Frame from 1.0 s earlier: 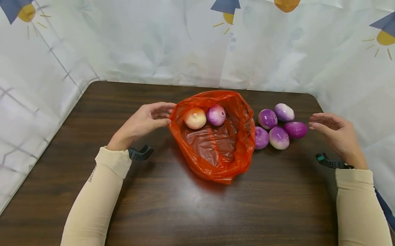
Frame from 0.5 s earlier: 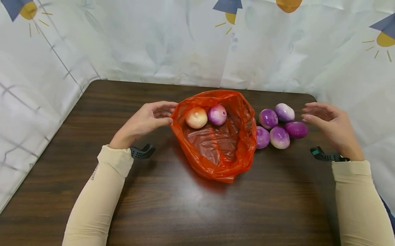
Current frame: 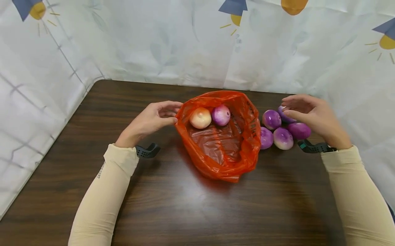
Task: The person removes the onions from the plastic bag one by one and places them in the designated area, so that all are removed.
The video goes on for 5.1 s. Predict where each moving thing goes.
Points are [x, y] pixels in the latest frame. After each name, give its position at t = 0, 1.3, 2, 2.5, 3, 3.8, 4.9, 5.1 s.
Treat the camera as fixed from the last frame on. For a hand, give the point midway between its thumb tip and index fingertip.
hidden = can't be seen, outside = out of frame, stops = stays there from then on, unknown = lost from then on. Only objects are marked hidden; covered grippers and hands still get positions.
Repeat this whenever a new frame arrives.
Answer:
pale yellow peeled onion: [201, 118] [201, 118] [201, 118] [201, 118] [198, 118] [197, 123] [197, 126] [198, 127]
right hand: [281, 108] [226, 106] [209, 114] [202, 114] [196, 114] [193, 117] [190, 125] [192, 125]

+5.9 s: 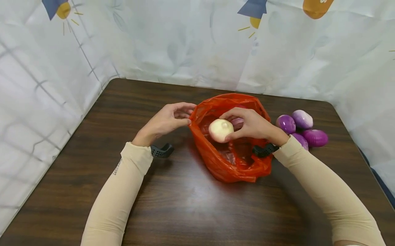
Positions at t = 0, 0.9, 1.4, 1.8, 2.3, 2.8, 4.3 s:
pale yellow peeled onion: [221, 131] [242, 129] [251, 128] [261, 127] [273, 127] [281, 133] [281, 166]
right hand: [217, 130] [240, 128] [250, 127] [260, 126] [274, 125] [283, 133] [282, 165]

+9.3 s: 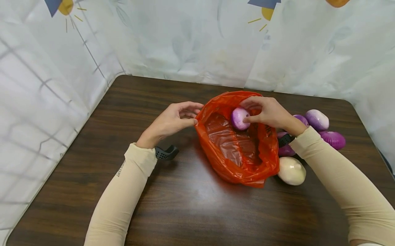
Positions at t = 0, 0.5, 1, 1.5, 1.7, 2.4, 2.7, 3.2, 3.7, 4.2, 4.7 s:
light purple peeled onion: [241, 119] [240, 122] [240, 124] [240, 128] [241, 128] [249, 129] [254, 130] [270, 135] [298, 139] [317, 152] [326, 166]
right hand: [237, 113] [236, 116] [235, 120] [235, 122] [236, 123] [244, 125] [250, 126] [268, 131] [297, 133] [318, 147] [328, 161]

